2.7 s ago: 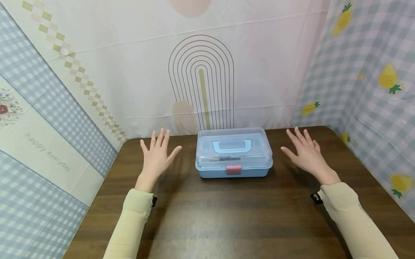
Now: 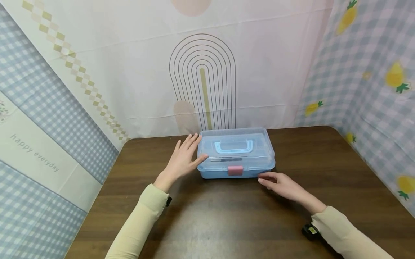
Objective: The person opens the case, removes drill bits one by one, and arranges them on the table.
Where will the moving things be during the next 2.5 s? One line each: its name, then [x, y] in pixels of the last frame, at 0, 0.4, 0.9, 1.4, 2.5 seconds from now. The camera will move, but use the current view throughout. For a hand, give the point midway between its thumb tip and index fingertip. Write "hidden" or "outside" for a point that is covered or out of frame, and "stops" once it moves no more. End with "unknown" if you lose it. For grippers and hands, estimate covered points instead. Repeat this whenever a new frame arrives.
right hand: [260, 178] [254, 176] [249, 174] [245, 172] [244, 173]

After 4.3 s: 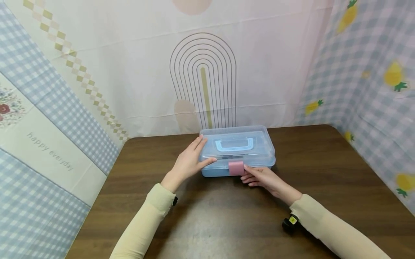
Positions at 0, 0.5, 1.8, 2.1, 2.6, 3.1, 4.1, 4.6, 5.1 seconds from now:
blue plastic case with clear lid and pink latch: [237, 153] [237, 153] [237, 152] [236, 155] [235, 161] [234, 162] stops
left hand: [212, 149] [213, 150] [212, 151] [211, 154] [209, 160] [208, 161] [207, 143] [205, 138] [202, 129]
right hand: [245, 171] [243, 174] [243, 179] [242, 183] [241, 192] [241, 193] [241, 194] [240, 195] [239, 198]

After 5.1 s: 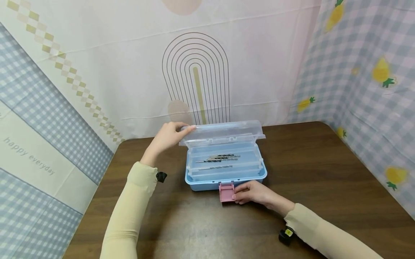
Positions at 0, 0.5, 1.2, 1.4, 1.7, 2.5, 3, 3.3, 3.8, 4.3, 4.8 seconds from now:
left hand: [196, 128] [192, 124] [188, 116] [193, 115] [195, 110] [191, 108] [187, 112] [187, 112] [188, 119] [189, 125] [190, 128]

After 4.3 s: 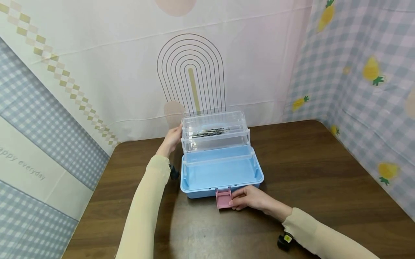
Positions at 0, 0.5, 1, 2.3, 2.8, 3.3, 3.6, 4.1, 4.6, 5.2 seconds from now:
left hand: [185, 125] [186, 128] [188, 134] [177, 128] [180, 134] [188, 149] [190, 156] [190, 164] [191, 167] [191, 169]
right hand: [230, 203] [230, 203] [230, 204] [230, 203] [230, 202] [231, 202] [232, 203] [233, 203] [238, 202] [255, 197]

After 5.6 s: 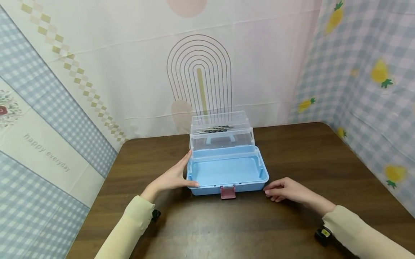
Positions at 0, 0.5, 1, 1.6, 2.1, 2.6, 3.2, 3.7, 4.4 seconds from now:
right hand: [266, 192] [271, 174] [269, 147] [263, 118] [251, 114] [232, 114] [223, 116] [223, 124] [226, 126]

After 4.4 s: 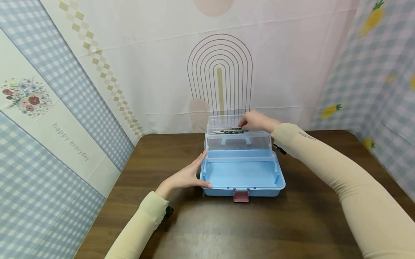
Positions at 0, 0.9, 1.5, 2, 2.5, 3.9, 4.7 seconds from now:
black and silver drill bit: hidden [237, 130] [240, 130] [241, 132] [243, 131] [251, 122] [273, 112]
right hand: [242, 127] [251, 129] [256, 128] [255, 129] [254, 129] [259, 117] [283, 107]

